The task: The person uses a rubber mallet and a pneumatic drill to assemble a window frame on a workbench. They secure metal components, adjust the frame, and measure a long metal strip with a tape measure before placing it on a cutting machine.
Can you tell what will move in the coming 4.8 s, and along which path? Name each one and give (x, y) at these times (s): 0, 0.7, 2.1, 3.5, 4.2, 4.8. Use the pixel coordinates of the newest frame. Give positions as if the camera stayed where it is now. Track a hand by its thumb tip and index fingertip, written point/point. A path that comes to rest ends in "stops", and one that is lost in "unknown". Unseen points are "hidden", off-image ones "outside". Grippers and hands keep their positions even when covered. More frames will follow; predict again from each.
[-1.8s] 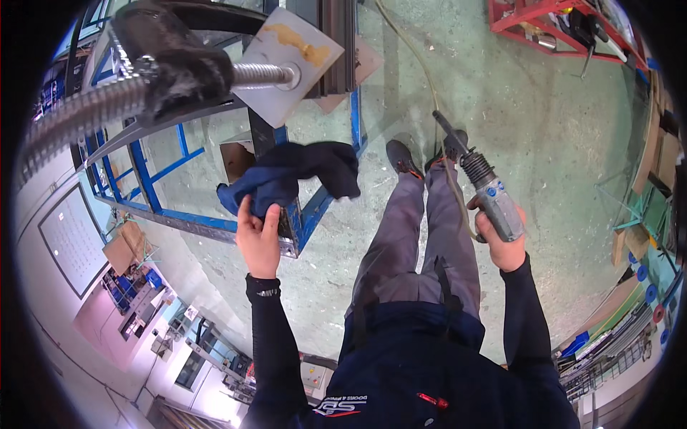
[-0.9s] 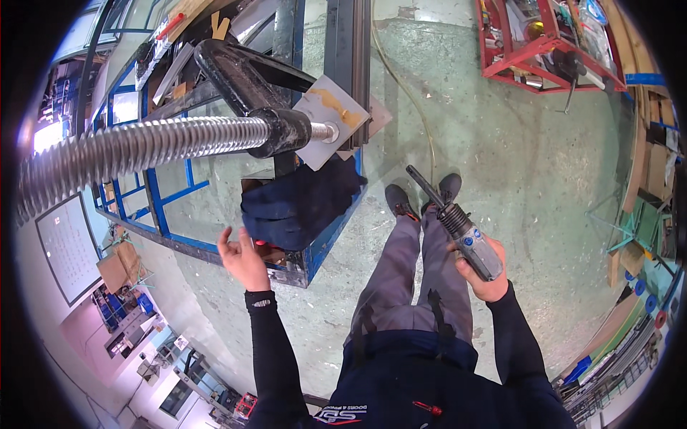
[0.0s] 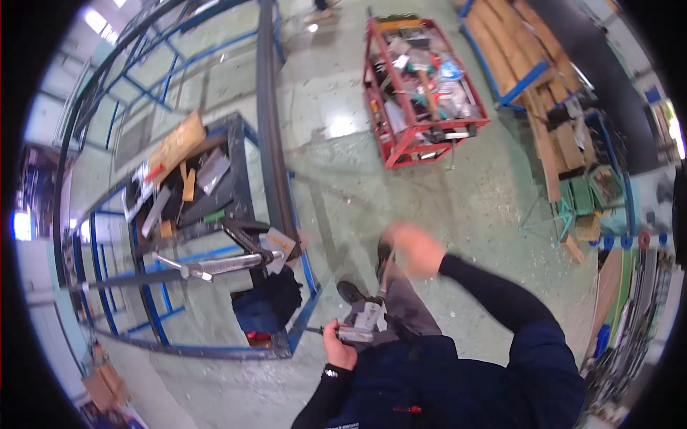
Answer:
gray pneumatic drill: (357, 327) (357, 314) (333, 330) (344, 310) (341, 326) (337, 320)
green-tipped mallet with wooden handle: (427, 89) (440, 88) (325, 295) (337, 320) (314, 282) (354, 290)
left hand: (332, 319)/(341, 324) (336, 312)/(344, 316) (317, 324)/(321, 332) (325, 319)/(327, 322) (327, 321)/(330, 328) (321, 308)/(330, 311)
right hand: (397, 268)/(387, 236) (437, 106)/(441, 109) (355, 299)/(357, 284) (367, 320)/(364, 305) (327, 292)/(323, 277) (389, 297)/(385, 283)

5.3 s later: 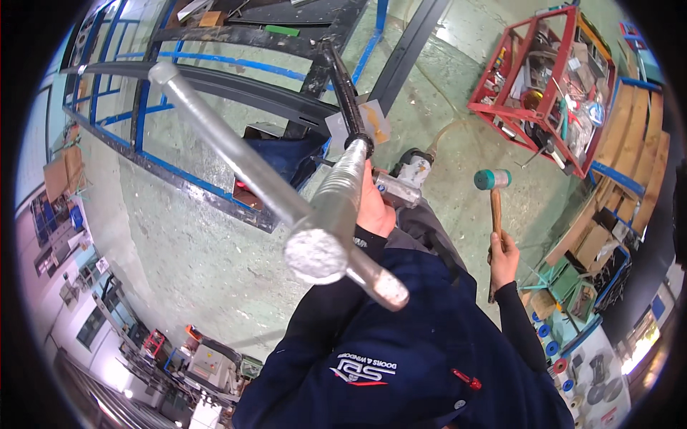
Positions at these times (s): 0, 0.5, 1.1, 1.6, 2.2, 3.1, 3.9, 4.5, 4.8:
gray pneumatic drill: (399, 186) (404, 177) (395, 177) (383, 179) (384, 181) (385, 166) (406, 166) (380, 168) (387, 166)
green-tipped mallet with wooden handle: (496, 206) (498, 199) (503, 177) (427, 215) (462, 214) (430, 229) (304, 196) (385, 254) (520, 209)
left hand: (354, 158)/(373, 167) (364, 159)/(380, 165) (357, 157)/(370, 163) (366, 148)/(375, 157) (362, 155)/(368, 158) (370, 151)/(367, 147) (374, 150)/(395, 147) (364, 155)/(373, 156) (356, 153)/(367, 156)
right hand: (494, 234)/(492, 232) (500, 225)/(499, 223) (500, 208)/(488, 214) (426, 177)/(408, 186) (463, 191)/(450, 200) (466, 255)/(468, 216) (397, 212)/(378, 181) (427, 268)/(426, 245) (502, 239)/(512, 236)

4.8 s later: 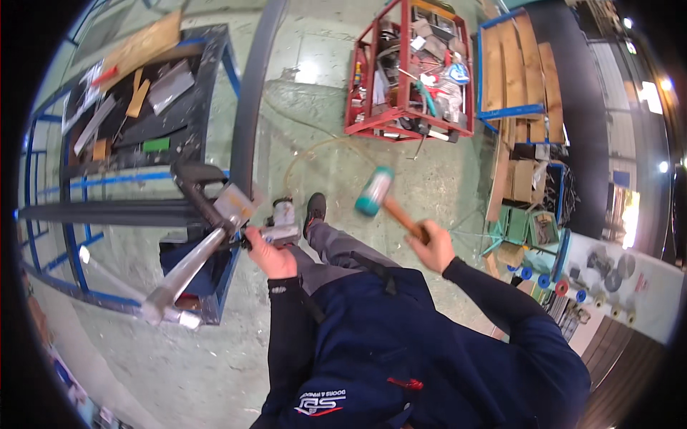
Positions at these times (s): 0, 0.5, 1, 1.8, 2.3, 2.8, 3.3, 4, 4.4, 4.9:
gray pneumatic drill: (278, 228) (279, 233) (292, 218) (293, 226) (294, 219) (300, 257) (328, 254) (336, 248) (307, 309) (304, 328)
green-tipped mallet with wooden handle: (394, 209) (378, 176) (232, 267) (321, 277) (309, 264) (447, 108) (436, 97) stops
left hand: (247, 230)/(259, 227) (242, 233)/(254, 231) (279, 230)/(258, 228) (251, 231)/(269, 230) (245, 233)/(260, 230) (259, 252)/(273, 252) (283, 247)/(294, 247) (187, 282)/(194, 288) (190, 297)/(188, 276) (187, 313)/(197, 308)
right hand: (409, 237)/(417, 229) (410, 198)/(406, 186) (289, 271)/(268, 256) (354, 284)/(339, 263) (346, 278)/(337, 256) (447, 127)/(452, 132) (340, 255)/(325, 238) (351, 261)/(341, 245) (311, 317)/(300, 301) (306, 337)/(294, 320)

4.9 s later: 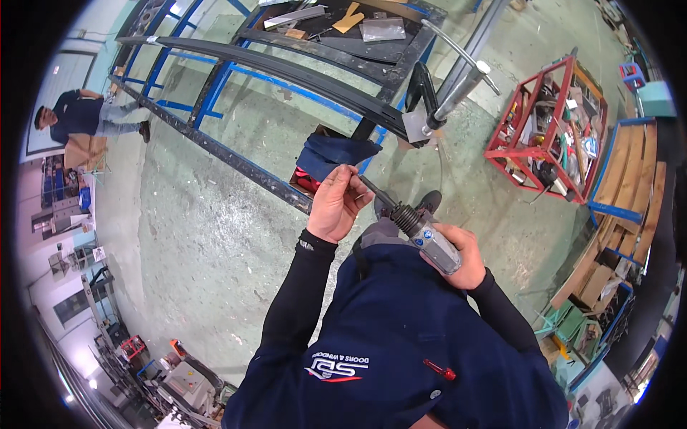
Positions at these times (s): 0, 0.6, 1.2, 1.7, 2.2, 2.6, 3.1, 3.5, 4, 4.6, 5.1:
gray pneumatic drill: (432, 242) (433, 245) (436, 240) (434, 240) (449, 242) (481, 243) (497, 213) (490, 207) (482, 212) stops
small screw: (353, 172) (367, 174) (377, 172) (365, 165) (384, 161) (439, 172) (461, 160) (455, 153) (453, 157) (451, 158) (451, 163)
left hand: (338, 171)/(352, 172) (361, 180)/(368, 168) (377, 180)/(387, 174) (357, 166)/(366, 163) (377, 164)/(390, 160) (433, 173)/(443, 170) (455, 159)/(462, 157) (452, 153)/(459, 152) (450, 158)/(454, 158) (449, 160)/(454, 160) (449, 166)/(454, 165)
right hand: (425, 253)/(429, 230) (426, 256)/(431, 233) (428, 253)/(433, 232) (425, 253)/(430, 231) (435, 256)/(441, 235) (471, 255)/(474, 241) (490, 225)/(490, 213) (482, 217)/(483, 207) (474, 222)/(476, 218) (475, 222)/(476, 219) (478, 225)/(481, 220)

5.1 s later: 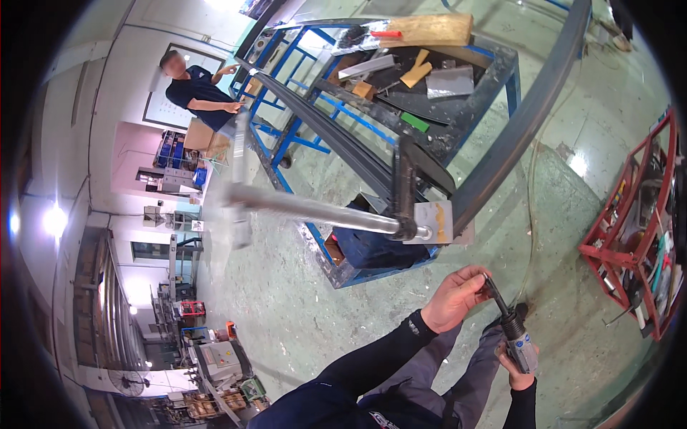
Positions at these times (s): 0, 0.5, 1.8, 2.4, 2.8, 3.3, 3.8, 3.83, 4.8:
gray pneumatic drill: (518, 345) (497, 399) (374, 402) (239, 321) (230, 243) (217, 159) (229, 131) (230, 128) (263, 133)
small screw: (483, 273) (401, 316) (297, 332) (232, 304) hidden hidden hidden hidden hidden
left hand: (478, 277)/(487, 276) (394, 323)/(409, 320) (292, 334)/(301, 332) (230, 305)/(234, 304) (228, 261)/(229, 261) (215, 189)/(215, 190) (223, 133)/(222, 136) (224, 129)/(223, 133) (244, 89)/(245, 92)
right hand: (499, 357)/(509, 351) (473, 415)/(476, 396) (364, 415)/(363, 398) (238, 334)/(245, 327) (225, 252)/(236, 246) (213, 169)/(221, 163) (224, 139)/(231, 134) (224, 136)/(232, 132) (259, 136)/(264, 136)

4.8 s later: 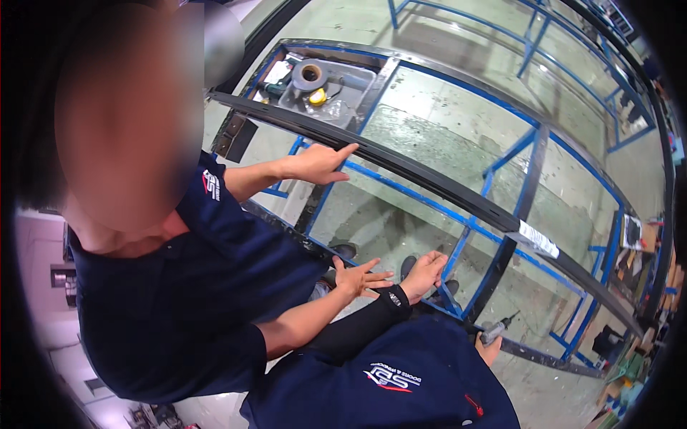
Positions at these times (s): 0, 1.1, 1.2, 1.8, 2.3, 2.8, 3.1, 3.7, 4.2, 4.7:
left hand: (446, 256)/(445, 263) (425, 238)/(423, 247) (426, 238)/(424, 247) (449, 232)/(450, 241) (506, 133)/(517, 156) (483, 126)/(490, 132) (487, 128)/(491, 130) (456, 254)/(454, 264) (455, 269)/(448, 281) (452, 262)/(454, 274)

